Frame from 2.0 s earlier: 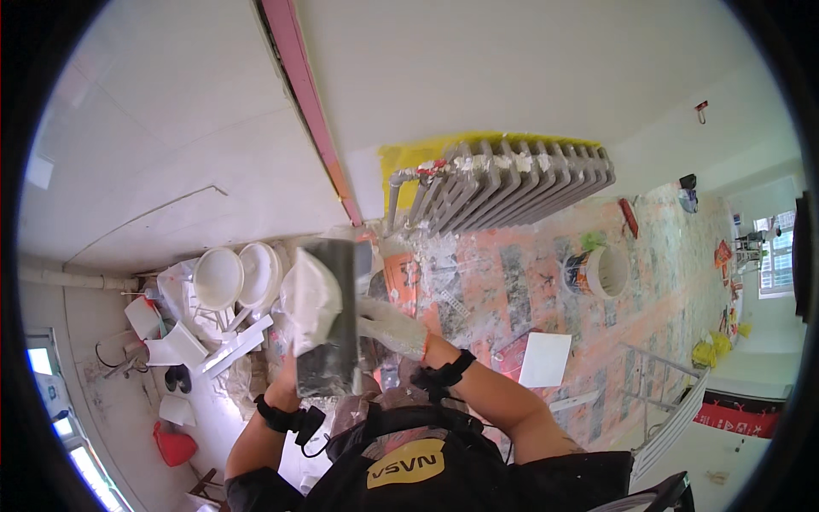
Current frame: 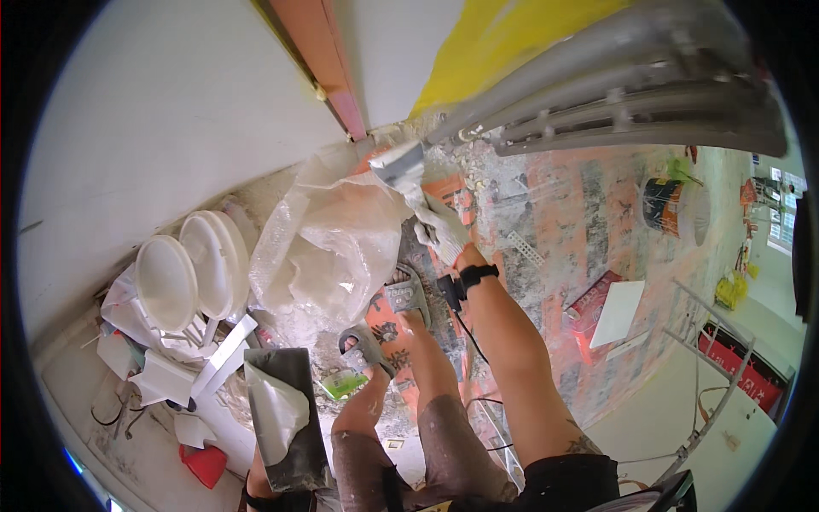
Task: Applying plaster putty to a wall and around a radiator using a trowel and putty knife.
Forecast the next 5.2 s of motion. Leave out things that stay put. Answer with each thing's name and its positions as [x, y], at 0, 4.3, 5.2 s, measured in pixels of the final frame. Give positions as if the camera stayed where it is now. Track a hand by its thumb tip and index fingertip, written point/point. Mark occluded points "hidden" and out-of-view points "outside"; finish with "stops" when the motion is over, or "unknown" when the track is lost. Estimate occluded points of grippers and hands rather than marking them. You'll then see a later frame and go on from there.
wide putty knife: [402, 172] outside [420, 56]
right hand: [415, 208]/[410, 199] outside [448, 108]/[434, 98]

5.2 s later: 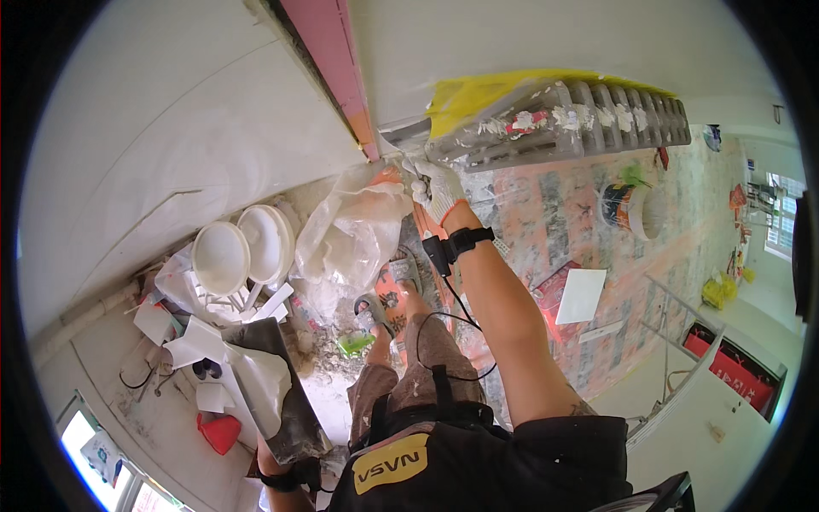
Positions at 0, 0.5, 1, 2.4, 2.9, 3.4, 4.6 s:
rectangular steel plastering trowel: [275, 390] hidden hidden [281, 385] [242, 377] [547, 449] [717, 305]
wide putty knife: [406, 141] [412, 106] [420, 158] [430, 421] [468, 407] [563, 465] [749, 320]
right hand: [416, 163]/[411, 158] [427, 120]/[421, 119] [435, 187]/[430, 181] [480, 451]/[479, 426] [493, 455]/[494, 439] [592, 470]/[570, 468] [737, 356]/[732, 345]

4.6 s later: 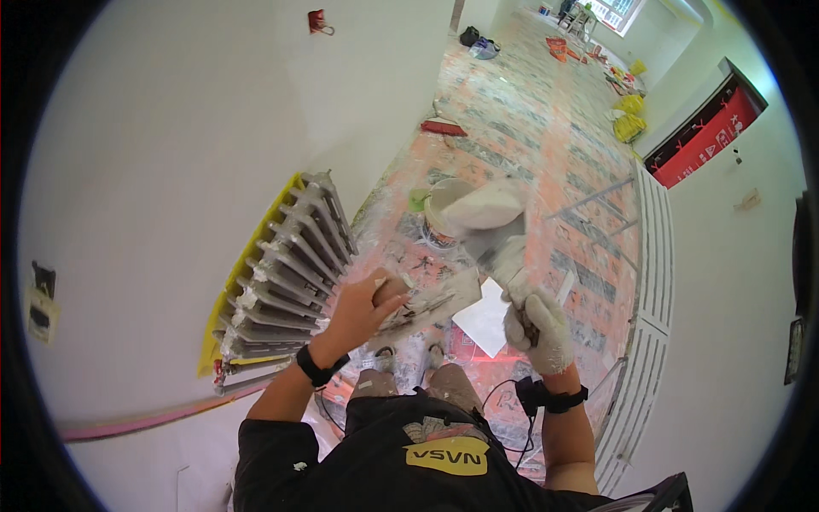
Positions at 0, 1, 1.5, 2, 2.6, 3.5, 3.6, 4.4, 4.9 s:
rectangular steel plastering trowel: [425, 305] [546, 149] [512, 105] [499, 80] [492, 82] [465, 72] [465, 73] [454, 75] [448, 95]
wide putty knife: [495, 243] [475, 125] [488, 95] [436, 96] [474, 105] [460, 88] [454, 84] [448, 151] [443, 199]
left hand: [398, 292]/[386, 280] [480, 147]/[483, 157] [473, 101]/[476, 84] [441, 103]/[435, 96] [501, 111]/[493, 116] [482, 93]/[487, 95] [476, 89]/[482, 91] unknown
right hand: [526, 301]/[503, 300] [550, 165]/[549, 159] [523, 105]/[510, 104] [491, 72]/[480, 74] [491, 76]/[490, 75] [468, 68]/[472, 71] [468, 70]/[470, 73] [458, 73]/[460, 75] [453, 91]/[458, 91]

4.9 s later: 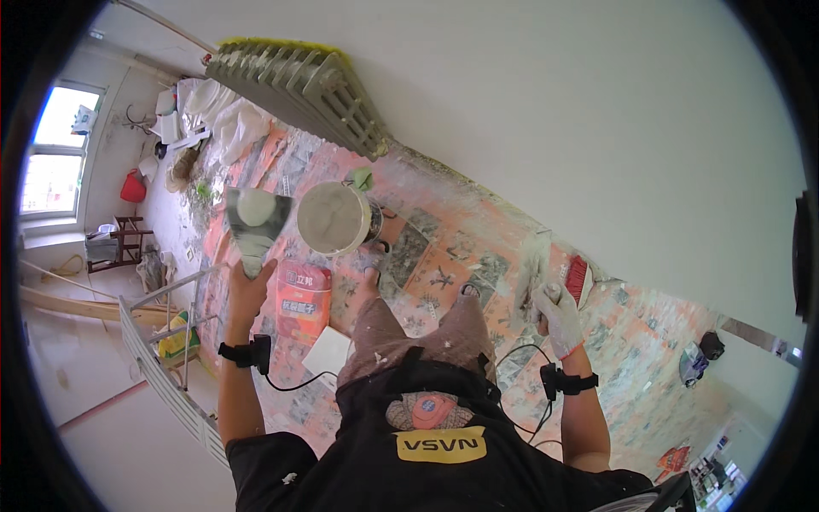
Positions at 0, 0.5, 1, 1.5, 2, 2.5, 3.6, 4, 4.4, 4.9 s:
rectangular steel plastering trowel: [530, 279] [454, 297] [448, 324] [436, 293] [410, 265] [423, 244] hidden hidden hidden hidden
wide putty knife: [256, 225] [324, 226] [338, 225] [352, 224] [324, 213] [372, 204] outside hidden hidden [710, 20]
left hand: [272, 262]/[263, 267] [308, 239]/[304, 234] [336, 235]/[336, 228] [340, 234]/[339, 226] [303, 237]/[300, 226] [318, 205]/[336, 185] [340, 11]/[351, 8] unknown
right hand: [537, 291]/[539, 301] [463, 296]/[469, 299] [458, 325]/[461, 328] [439, 295]/[443, 294] [415, 263]/[411, 260] [437, 237]/[411, 221] unknown

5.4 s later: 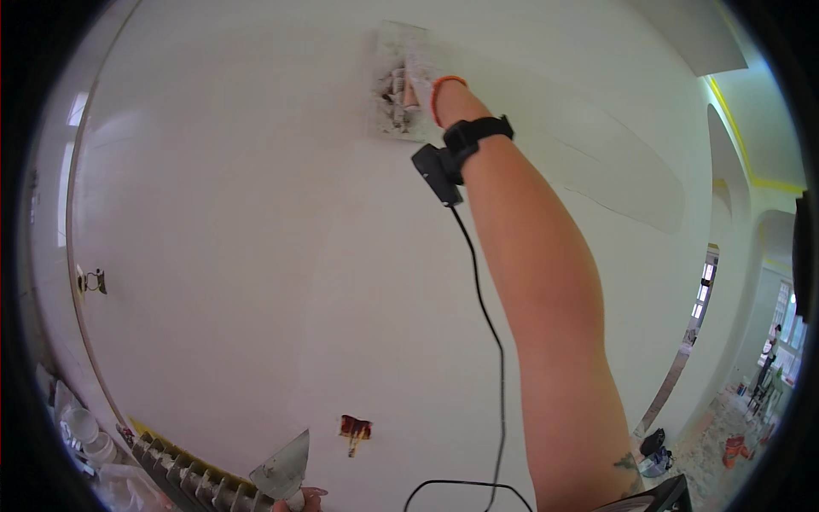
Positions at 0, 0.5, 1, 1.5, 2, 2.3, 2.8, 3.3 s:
rectangular steel plastering trowel: [399, 82] [443, 75] [638, 166] [698, 217] [689, 213] [685, 205] [678, 196] [695, 357]
wide putty knife: [284, 471] [295, 505] [383, 472] [518, 437] [516, 457] [551, 462] [603, 466] [649, 442]
left hand: [313, 493]/[320, 492] outside [425, 493]/[417, 494] [545, 454]/[528, 457] [543, 469]/[530, 468] [573, 471]/[563, 469] [620, 472]/[613, 473] [658, 463]/[651, 469]
right hand: [378, 44]/[372, 77] [415, 62]/[419, 54] [645, 145]/[639, 149] [703, 206]/[697, 211] [702, 210]/[697, 210] [697, 202]/[694, 202] [694, 190]/[687, 180] [700, 354]/[693, 356]

